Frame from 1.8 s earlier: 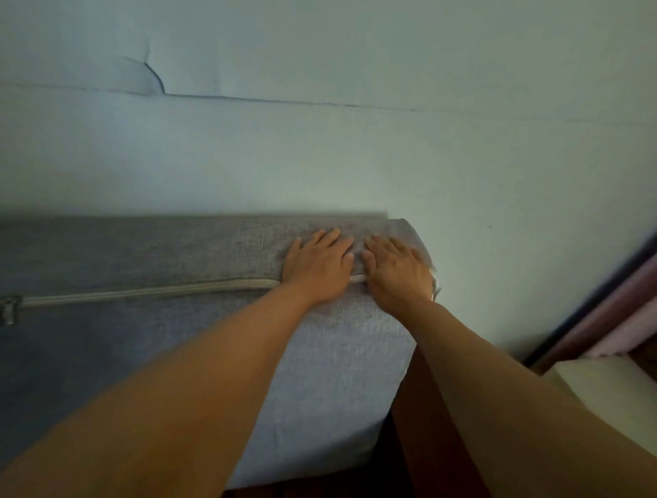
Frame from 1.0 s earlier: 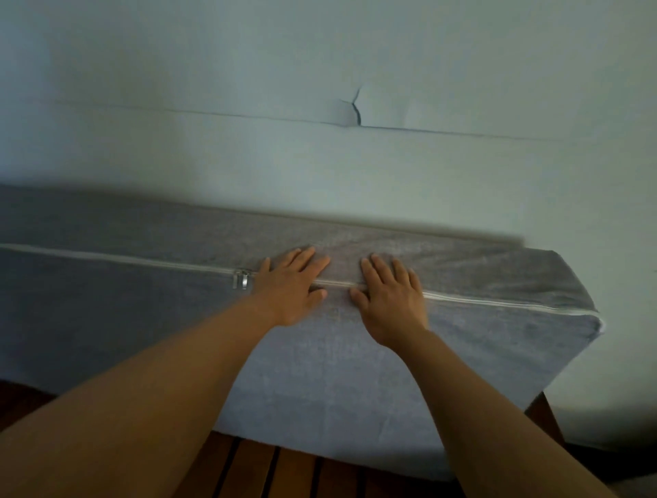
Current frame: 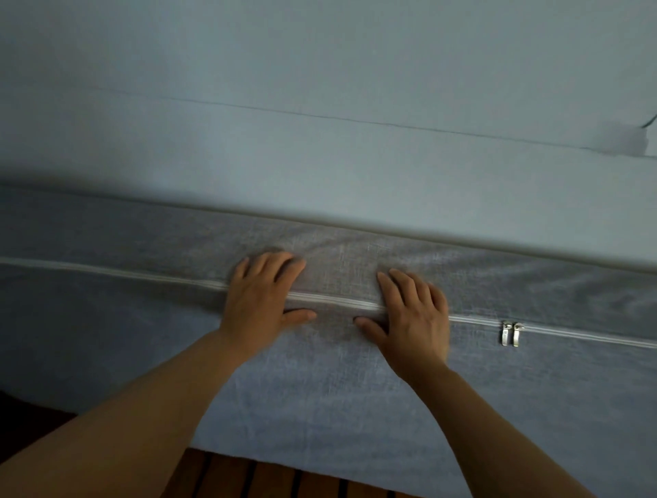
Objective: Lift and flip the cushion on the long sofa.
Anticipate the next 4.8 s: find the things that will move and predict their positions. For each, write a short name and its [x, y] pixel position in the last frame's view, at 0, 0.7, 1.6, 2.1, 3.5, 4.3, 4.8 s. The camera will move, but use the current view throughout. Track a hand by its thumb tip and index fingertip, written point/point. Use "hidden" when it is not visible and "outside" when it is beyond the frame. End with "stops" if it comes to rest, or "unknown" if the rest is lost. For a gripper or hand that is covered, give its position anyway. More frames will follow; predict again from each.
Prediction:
long gray sofa cushion: [328, 354] [293, 334] [277, 379] [218, 493] [281, 382] [291, 366] [259, 372]
left hand: [317, 308]/[299, 265] [310, 270]/[291, 270] [294, 303]/[272, 313] [247, 436]/[218, 431] [316, 284]/[299, 281] [305, 267]/[295, 253] [278, 285]/[269, 239]
right hand: [359, 312]/[384, 279] [327, 268]/[351, 279] [319, 291]/[339, 316] [287, 412]/[315, 437] [325, 278]/[338, 286] [335, 253]/[348, 260] [301, 288]/[324, 258]

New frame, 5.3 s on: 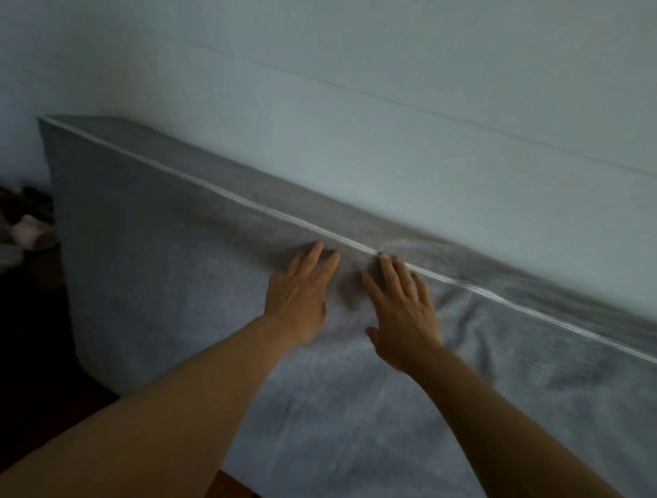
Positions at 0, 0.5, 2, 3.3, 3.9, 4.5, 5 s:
left hand: [325, 298]/[335, 246] [218, 276]/[221, 228] [69, 251]/[51, 241] unknown
right hand: [358, 319]/[362, 262] [231, 283]/[218, 231] [55, 229]/[32, 207] [137, 429]/[140, 416] [154, 349]/[142, 330] [226, 281]/[219, 256] [286, 315]/[266, 285]

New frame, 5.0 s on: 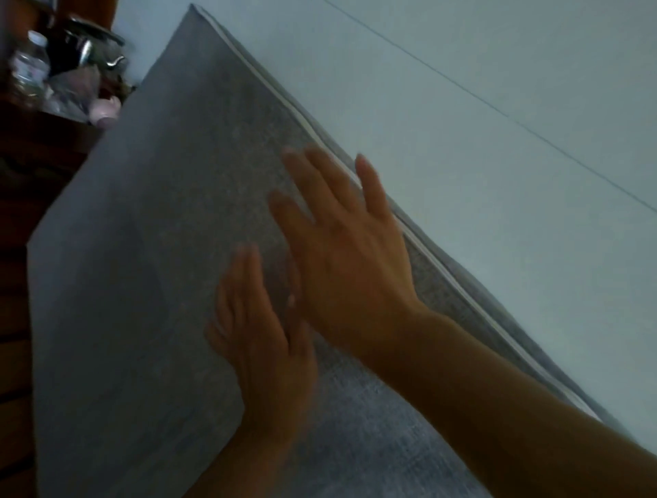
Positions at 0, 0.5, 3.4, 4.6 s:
left hand: [297, 295]/[248, 253] [207, 369]/[186, 332] outside outside
right hand: [288, 246]/[289, 197] [202, 334]/[201, 285] outside outside

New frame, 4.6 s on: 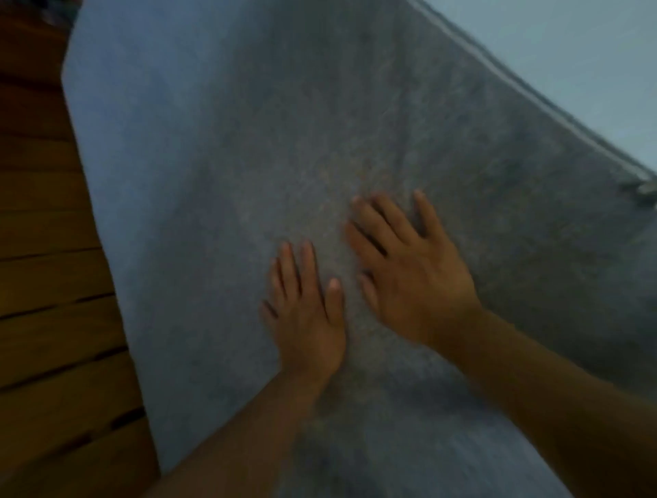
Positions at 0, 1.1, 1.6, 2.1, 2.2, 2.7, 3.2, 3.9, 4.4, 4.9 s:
right hand: [352, 262]/[347, 220] [213, 490]/[205, 440] outside outside outside outside outside outside/[485, 493] outside unknown

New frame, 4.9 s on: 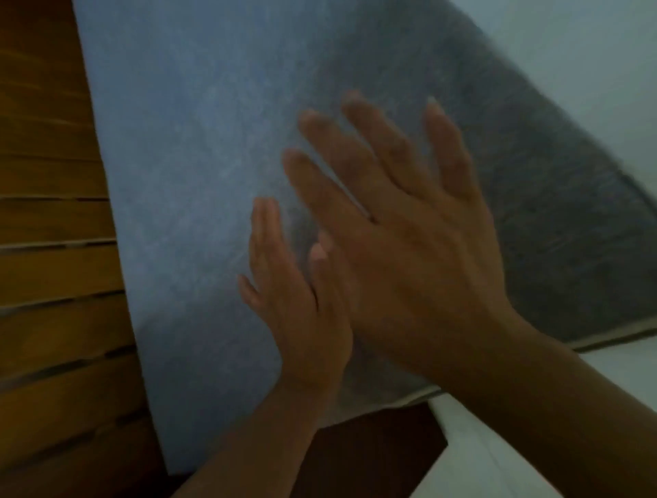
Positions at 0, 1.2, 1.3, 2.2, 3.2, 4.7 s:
left hand: [322, 256]/[285, 218] [151, 399]/[136, 352] [129, 393]/[124, 344] unknown
right hand: [336, 240]/[333, 172] [178, 389]/[167, 348] [159, 382]/[158, 338] unknown

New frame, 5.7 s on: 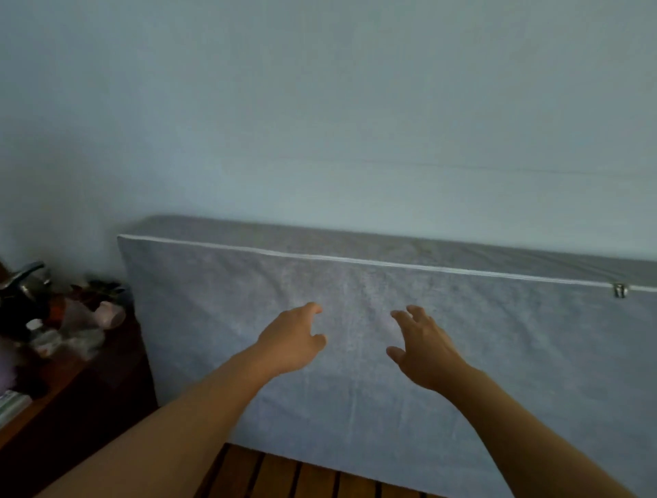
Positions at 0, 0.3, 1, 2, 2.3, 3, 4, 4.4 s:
long gray sofa cushion: [411, 359] [411, 359] [388, 362] [401, 384] [401, 386] [402, 421] [407, 470] [402, 458]
left hand: [327, 332]/[322, 303] [364, 302]/[358, 268] [401, 292]/[404, 247] [399, 367]/[400, 302] [399, 405]/[402, 335] outside/[420, 479] outside outside
right hand: [384, 345]/[391, 306] [406, 320]/[420, 278] [412, 291]/[422, 248] [416, 371]/[434, 310] [433, 420]/[443, 348] outside/[475, 487] outside outside

